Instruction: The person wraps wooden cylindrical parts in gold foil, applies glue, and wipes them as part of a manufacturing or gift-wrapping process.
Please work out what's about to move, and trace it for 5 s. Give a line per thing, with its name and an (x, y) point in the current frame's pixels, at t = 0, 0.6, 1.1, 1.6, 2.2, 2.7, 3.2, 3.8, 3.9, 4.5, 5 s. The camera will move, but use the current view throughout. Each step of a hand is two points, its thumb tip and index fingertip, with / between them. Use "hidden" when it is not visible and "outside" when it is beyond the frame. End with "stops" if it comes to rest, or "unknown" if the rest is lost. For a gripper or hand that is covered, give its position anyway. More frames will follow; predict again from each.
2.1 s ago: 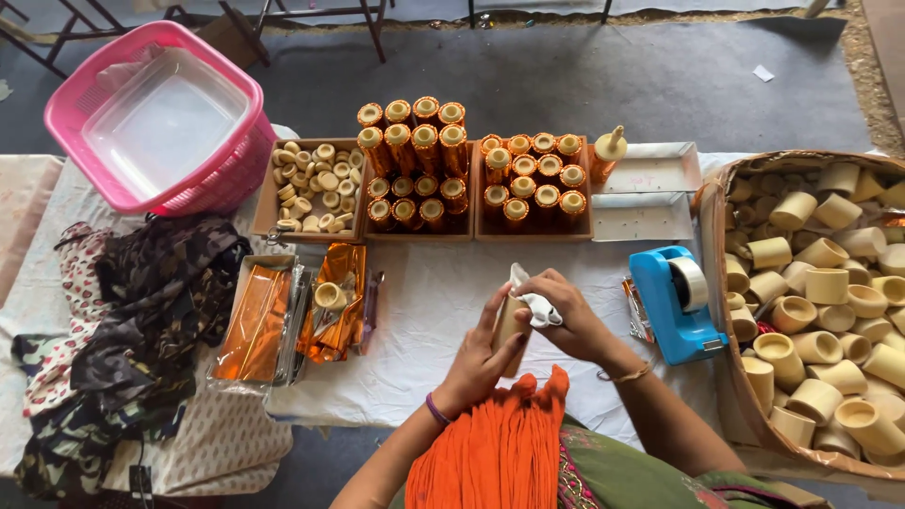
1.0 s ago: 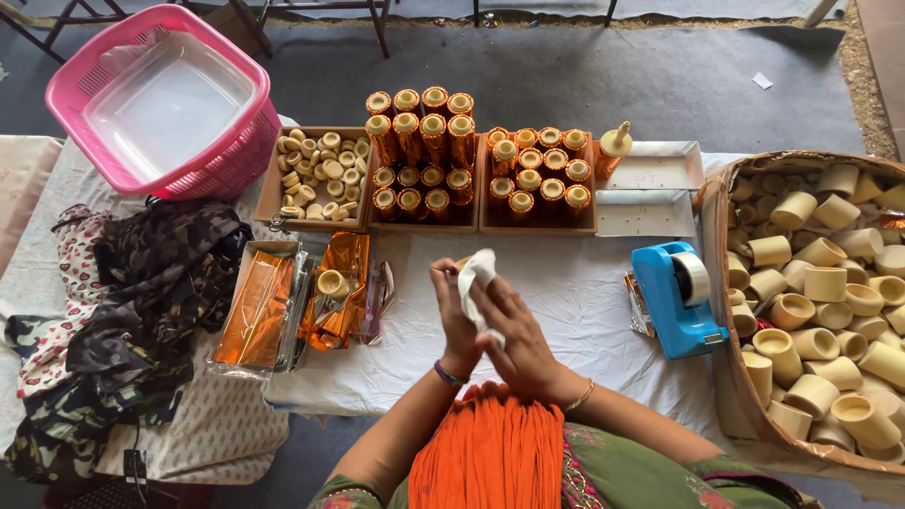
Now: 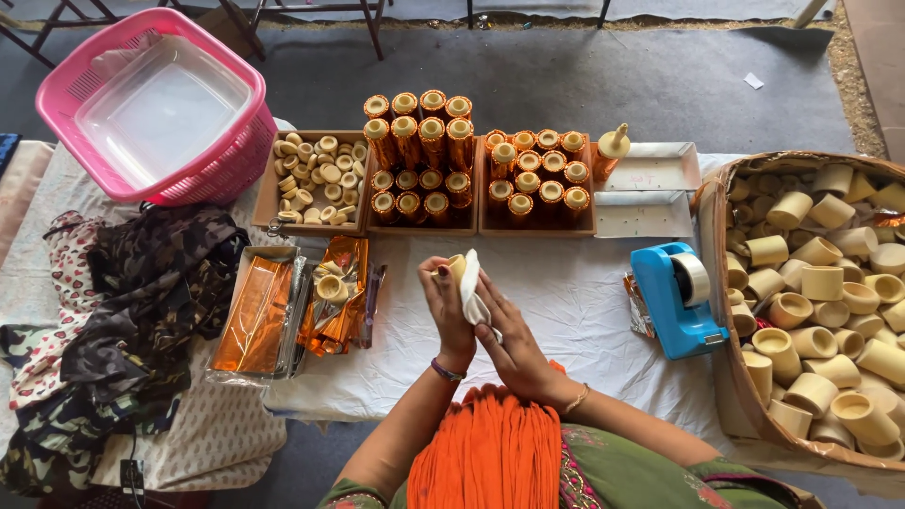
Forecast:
pale hollow wooden cylinder: (458, 286) (474, 299) (490, 290) (500, 292) (500, 307) (505, 313) (507, 320) (470, 295) (463, 300) (498, 304) (497, 293)
small white wiping cloth: (474, 291) (482, 270) (502, 266) (513, 259) (512, 281) (538, 326) (536, 332) (524, 326) (523, 324) (539, 306) (540, 302)
left hand: (440, 273)/(449, 266) (456, 278)/(474, 275) (472, 275)/(480, 270) (487, 286)/(494, 277) (480, 300)/(493, 289) (482, 311)/(495, 296) (487, 316)/(494, 303) (476, 302)/(435, 266) (461, 295)/(420, 259) (497, 326)/(485, 288) (497, 318)/(474, 285)
right hand: (480, 322)/(481, 277) (482, 319)/(480, 274) (488, 329)/(494, 269) (504, 326)/(499, 265) (501, 344)/(495, 274) (504, 350)/(493, 293) (512, 346)/(486, 302) (505, 313)/(499, 332) (507, 311)/(502, 325) (524, 287)/(521, 297) (528, 280)/(521, 290)

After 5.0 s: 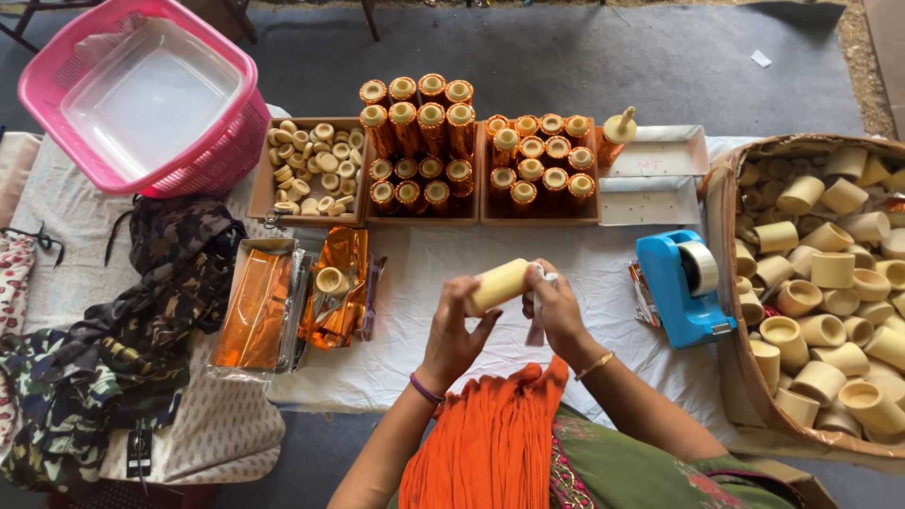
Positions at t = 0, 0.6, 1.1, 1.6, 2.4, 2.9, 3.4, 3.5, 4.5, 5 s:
pale hollow wooden cylinder: (499, 286) (501, 293) (513, 292) (509, 294) (506, 303) (503, 309) (509, 315) (512, 321) (499, 322) (511, 313)
small white wiping cloth: (543, 293) (545, 293) (555, 289) (552, 293) (550, 280) (539, 286) (541, 282) (542, 276) (547, 295) (537, 268)
left hand: (500, 313)/(475, 279) (494, 313)/(485, 287) (501, 309)/(494, 285) (499, 314)/(493, 290) (515, 325)/(499, 286) (507, 321)/(486, 296) (526, 336)/(512, 310) (512, 335)/(523, 323) (493, 322)/(511, 308) (518, 326)/(515, 300)
right hand: (530, 271)/(523, 280) (530, 274)/(526, 284) (542, 276)/(538, 285) (537, 280)/(535, 287) (531, 286)/(534, 291) (519, 291)/(530, 293) (519, 278)/(533, 285) (524, 281)/(537, 289) (509, 286)/(530, 295) (549, 252)/(531, 267)

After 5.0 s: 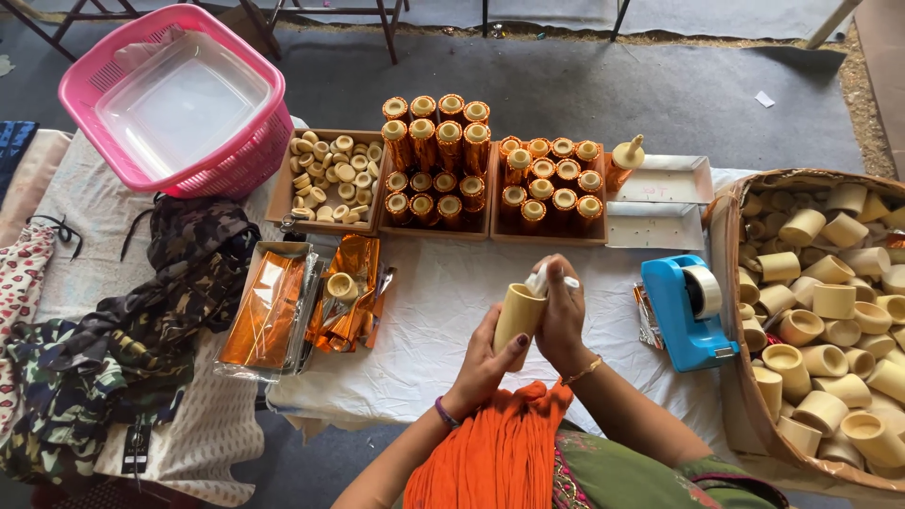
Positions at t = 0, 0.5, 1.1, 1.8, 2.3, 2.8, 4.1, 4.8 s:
pale hollow wooden cylinder: (518, 324) (476, 300) (487, 298) (476, 306) (505, 307) (507, 304) (505, 306) (521, 332)
small white wiping cloth: (546, 281) (494, 261) (484, 260) (489, 318) (509, 281) (515, 274) (509, 276) (540, 323)
left hand: (525, 337)/(522, 312) (468, 297)/(458, 266) (478, 297)/(468, 267) (454, 288)/(457, 285) (495, 296)/(497, 296) (497, 302)/(500, 290) (493, 303)/(499, 292) (492, 320)/(502, 307)
right hand: (558, 265)/(540, 280) (481, 324)/(483, 276) (497, 304)/(498, 258) (481, 330)/(483, 283) (499, 333)/(500, 277) (502, 331)/(505, 278) (503, 334)/(497, 280) (523, 345)/(503, 294)

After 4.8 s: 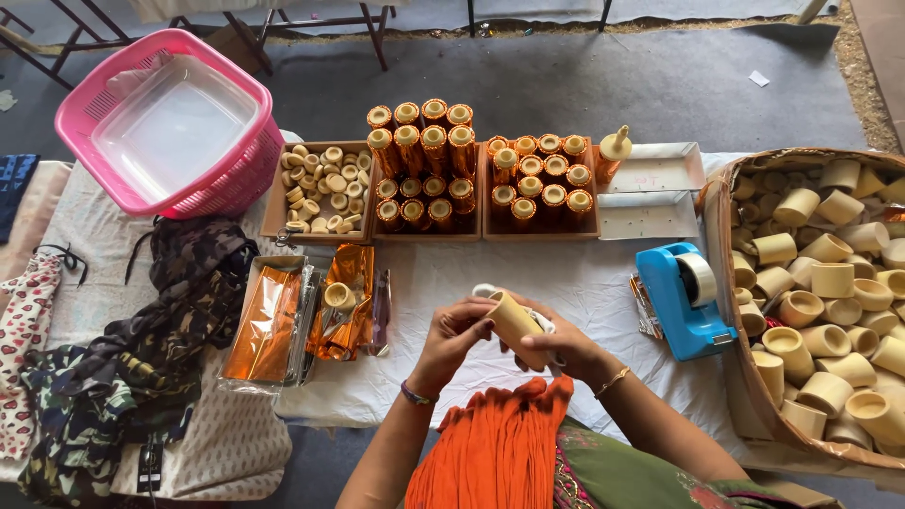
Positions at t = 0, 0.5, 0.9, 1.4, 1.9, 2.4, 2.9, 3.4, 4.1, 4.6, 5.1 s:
pale hollow wooden cylinder: (519, 331) (525, 340) (517, 345) (513, 322) (503, 316) (491, 328) (480, 327) (489, 323) (477, 311) (475, 308) (476, 302)
small white wiping cloth: (537, 321) (545, 332) (531, 334) (541, 334) (534, 345) (509, 316) (500, 319) (509, 303) (522, 291) stops
left hand: (489, 320)/(498, 307) (499, 333)/(506, 318) (498, 340)/(506, 328) (500, 327)/(504, 310) (511, 332)/(487, 303) (506, 343)/(476, 272) (491, 354)/(467, 274) (497, 341)/(485, 285) (471, 336)/(457, 304) (471, 340)/(456, 307) (474, 322)/(461, 290)
right hand: (520, 344)/(499, 294) (524, 355)/(508, 304) (514, 372)/(510, 311) (527, 321)/(510, 297) (523, 311)/(516, 328) (495, 309)/(503, 300) (500, 324)/(504, 318) (509, 301)/(502, 305) (511, 295)/(511, 296) (509, 299)/(511, 303) (507, 305)/(513, 301)

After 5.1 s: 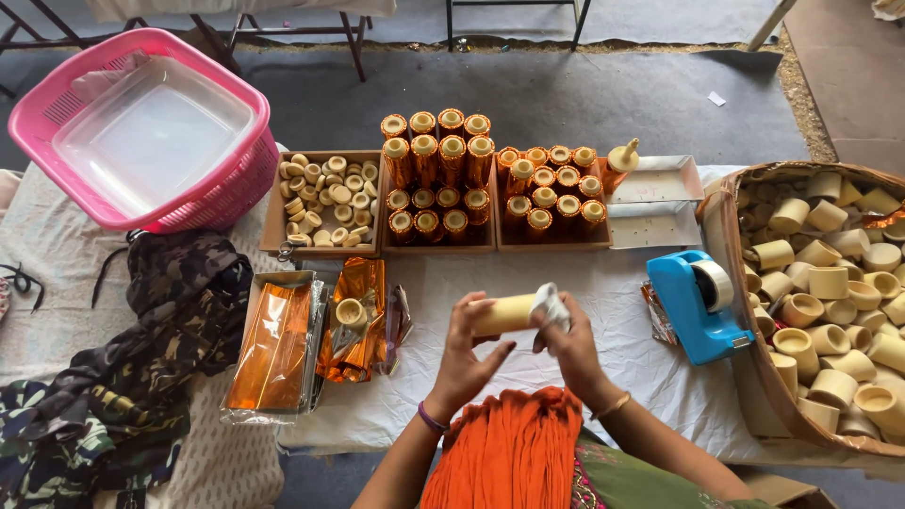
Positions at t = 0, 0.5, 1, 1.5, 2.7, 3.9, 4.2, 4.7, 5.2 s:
pale hollow wooden cylinder: (506, 314) (504, 322) (500, 326) (504, 323) (519, 325) (505, 340) (521, 332) (525, 330) (505, 323)
small white wiping cloth: (550, 307) (549, 320) (542, 325) (546, 326) (556, 306) (530, 355) (562, 310) (563, 309) (542, 313)
left hand: (508, 335)/(492, 302) (492, 324)/(493, 314) (491, 320)/(488, 317) (496, 326)/(494, 315) (517, 337)/(504, 317) (478, 320)/(490, 336) (519, 348)/(508, 321) (527, 348)/(507, 317) (496, 320)/(498, 299)
right hand: (537, 315)/(539, 312) (534, 328)/(536, 321) (532, 335)/(537, 326) (534, 335)/(541, 327) (540, 317)/(547, 315) (518, 360)/(539, 346) (549, 314)/(550, 317) (554, 311)/(548, 317) (550, 330)/(548, 305)

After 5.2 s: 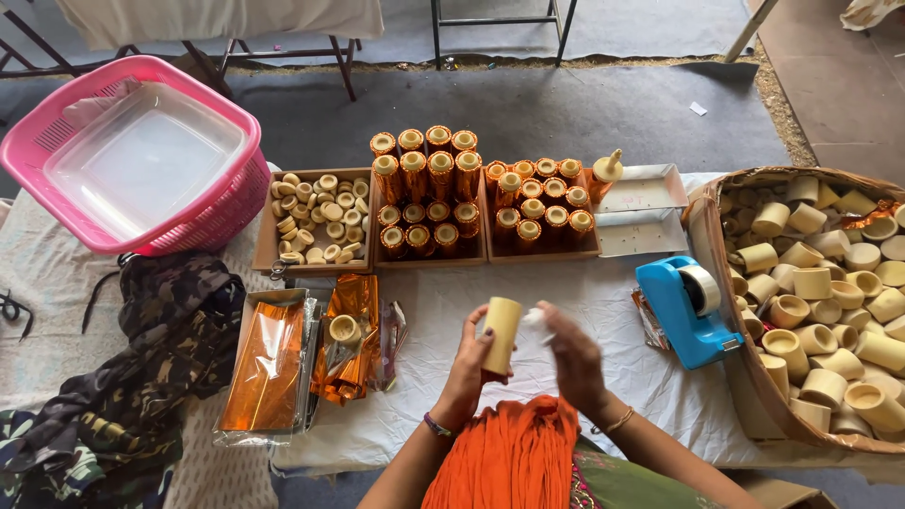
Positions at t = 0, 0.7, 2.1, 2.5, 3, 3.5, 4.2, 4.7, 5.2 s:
pale hollow wooden cylinder: (499, 335) (494, 322) (481, 333) (499, 343) (506, 333) (486, 333) (497, 336) (514, 365) (493, 344)
small white wiping cloth: (536, 324) (483, 326) (496, 327) (508, 318) (534, 327) (523, 333) (534, 311) (511, 317) (524, 320)
left hand: (491, 332)/(492, 311) (464, 324)/(482, 297) (486, 315)/(478, 317) (492, 334)/(480, 323) (485, 329)/(490, 333) (448, 324)/(463, 328) (499, 343)/(486, 311) (524, 354)/(506, 338) (521, 347)/(494, 318)
right hand: (545, 340)/(542, 315) (495, 352)/(481, 321) (493, 352)/(488, 311) (514, 330)/(493, 331) (515, 331)/(531, 321) (505, 338)/(510, 334) (523, 319)/(512, 292) (509, 327)/(494, 335) (513, 319)/(499, 326)

